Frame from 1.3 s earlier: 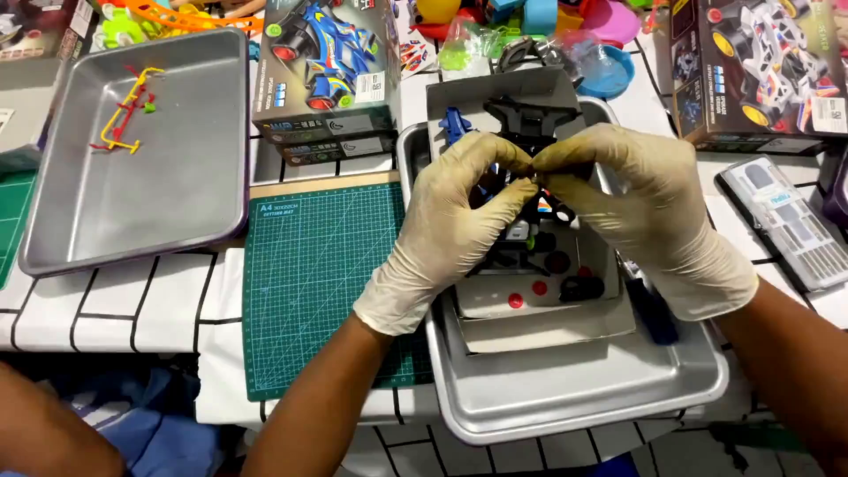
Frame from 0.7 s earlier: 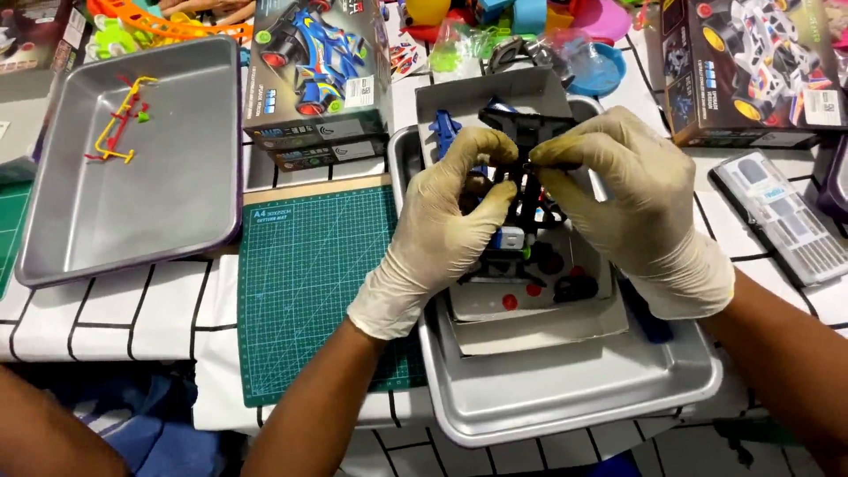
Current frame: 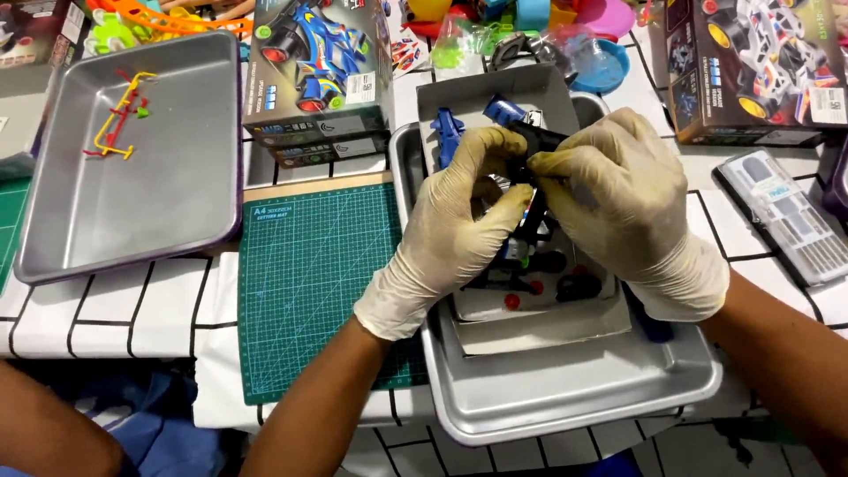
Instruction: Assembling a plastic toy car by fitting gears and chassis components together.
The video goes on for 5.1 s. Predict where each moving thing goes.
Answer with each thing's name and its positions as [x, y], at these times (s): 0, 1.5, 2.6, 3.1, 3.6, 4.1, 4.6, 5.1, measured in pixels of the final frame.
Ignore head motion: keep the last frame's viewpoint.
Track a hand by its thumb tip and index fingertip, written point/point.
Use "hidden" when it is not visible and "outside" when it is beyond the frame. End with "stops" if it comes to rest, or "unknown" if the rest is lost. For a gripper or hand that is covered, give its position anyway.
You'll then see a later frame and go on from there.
black toy car chassis: [519, 205] [466, 179] [481, 190] [499, 202] [500, 202] [502, 206] [505, 207] [508, 209]
left hand: [525, 191]/[523, 152] [441, 139]/[415, 123] [465, 150]/[447, 120] [487, 167]/[472, 133] [486, 167]/[473, 133] [489, 169]/[477, 134] [494, 171]/[486, 130] [501, 176]/[499, 133]
right hand: [539, 156]/[544, 156] [551, 139]/[551, 134] [547, 150]/[548, 145] [553, 143]/[550, 140] [538, 153]/[548, 135] [530, 170]/[541, 158] stops

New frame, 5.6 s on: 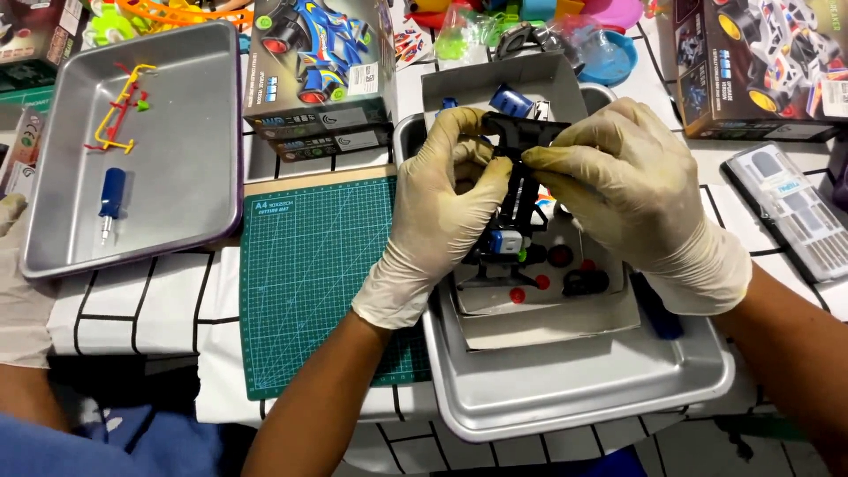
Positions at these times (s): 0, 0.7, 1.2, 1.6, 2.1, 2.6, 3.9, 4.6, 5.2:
black toy car chassis: [513, 199] [518, 198] [518, 202] [513, 194] [516, 199] [515, 203] [477, 176] stops
left hand: [501, 163]/[497, 124] [507, 165]/[507, 123] [512, 169]/[509, 120] [503, 160]/[499, 122] [507, 166]/[503, 140] [513, 168]/[505, 176] [461, 135]/[446, 154] [451, 127]/[440, 138] [461, 137]/[443, 155]
right hand: [529, 161]/[534, 148] [534, 168]/[582, 75] [544, 181]/[556, 122] [533, 192]/[544, 107] [540, 173]/[546, 116] [535, 176]/[544, 119] [560, 159]/[547, 143] [563, 164]/[546, 145] [557, 166]/[547, 147]

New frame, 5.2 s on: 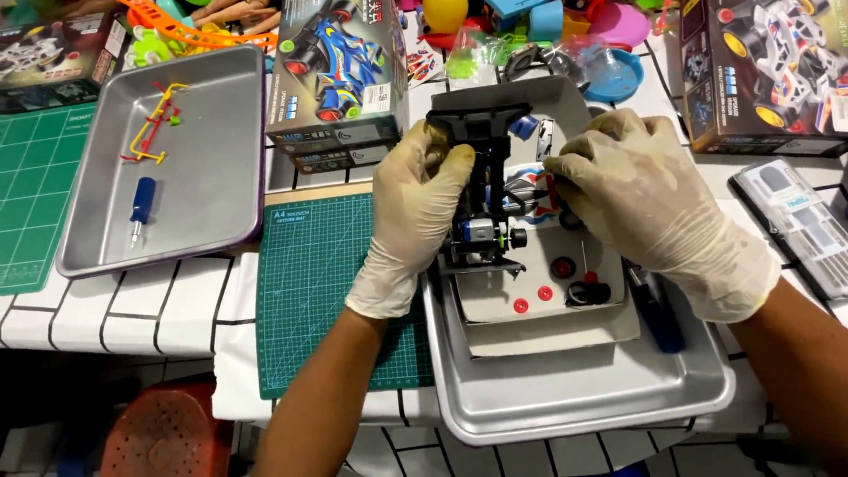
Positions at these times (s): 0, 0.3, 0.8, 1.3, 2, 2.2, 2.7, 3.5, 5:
black toy car chassis: [480, 189] [475, 185] [478, 188] [481, 184] [484, 191] [483, 188] [467, 175] [459, 170] [503, 205]
left hand: [467, 152]/[449, 169] [456, 144]/[451, 151] [463, 145]/[449, 152] [467, 141]/[460, 151] [470, 151]/[451, 167] [466, 148]/[449, 159] [449, 140]/[446, 141] [436, 131]/[428, 136] [496, 162]/[482, 171]
right hand: [561, 180]/[552, 161] [556, 184]/[555, 160] [556, 184]/[554, 162] [562, 191]/[555, 168] [557, 188]/[551, 169] [556, 188]/[549, 169] [544, 176]/[555, 161] [569, 168]/[543, 156] [576, 189]/[580, 126]

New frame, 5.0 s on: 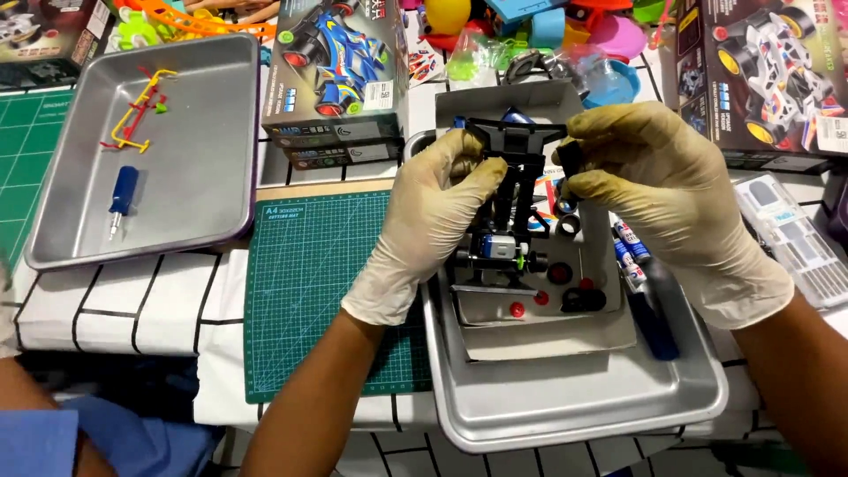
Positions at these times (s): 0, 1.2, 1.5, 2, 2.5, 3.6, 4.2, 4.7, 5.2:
black toy car chassis: [506, 207] [514, 205] [517, 199] [517, 206] [514, 206] [515, 213] [527, 219] stops
small black wheel with axle: [570, 156] [576, 148] [578, 139] [592, 159] [581, 156] hidden hidden hidden hidden
left hand: [501, 163]/[487, 172] [507, 163]/[495, 168] [514, 166]/[501, 163] [505, 181]/[513, 164] [507, 179]/[515, 164] [514, 178]/[511, 181] [520, 198]/[533, 183] [514, 197]/[515, 188] [514, 192]/[516, 178]
right hand: [580, 193]/[587, 130] [578, 179]/[577, 125] [585, 181]/[588, 109] [572, 171]/[588, 150] [562, 187]/[569, 141] [534, 199]/[559, 153] [545, 179]/[559, 153] [536, 190]/[565, 159] [562, 194]/[541, 181]

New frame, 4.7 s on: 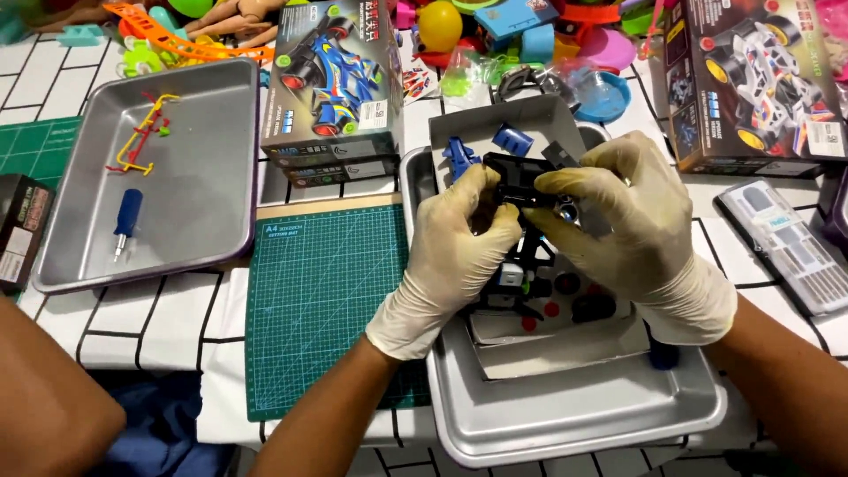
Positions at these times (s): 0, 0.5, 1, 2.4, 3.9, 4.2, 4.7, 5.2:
left hand: [506, 210]/[507, 201] [506, 205]/[508, 192] [508, 203]/[516, 182] [511, 209]/[512, 200] [509, 205]/[517, 192] stops
right hand: [528, 203]/[554, 173] [552, 207]/[530, 195] [559, 191]/[589, 161] [536, 189]/[541, 187] [546, 206]/[537, 191] [546, 194]/[541, 187] [544, 199]/[536, 195] [549, 222]/[540, 196]

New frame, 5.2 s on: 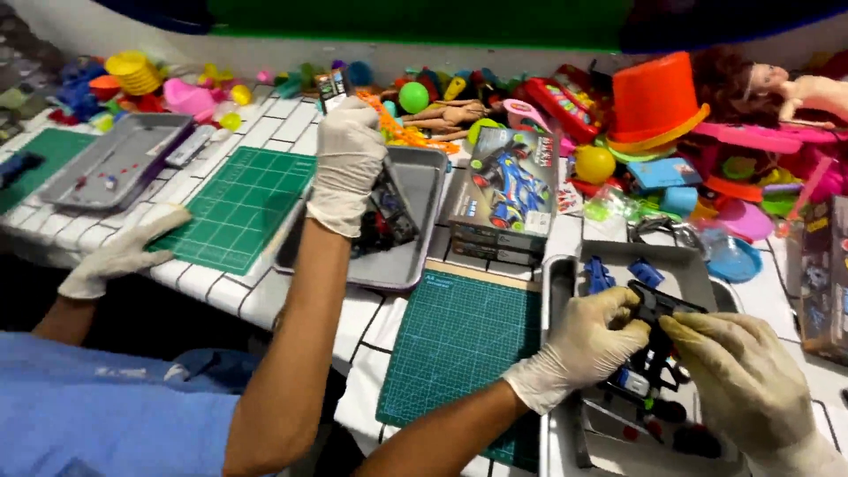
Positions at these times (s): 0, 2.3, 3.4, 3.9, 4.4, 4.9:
black toy car chassis: [644, 351] [647, 322] [577, 257] [404, 263] [267, 244] [270, 246]
left hand: [645, 327]/[652, 312] [630, 299]/[638, 286] [556, 244]/[560, 230] [392, 236]/[403, 224] [265, 222]/[268, 213] [270, 227]/[271, 220]
right hand: [674, 347]/[673, 324] [677, 293]/[665, 273] [581, 207]/[581, 199] [413, 215]/[420, 179] [275, 194]/[301, 168] [289, 213]/[307, 192]

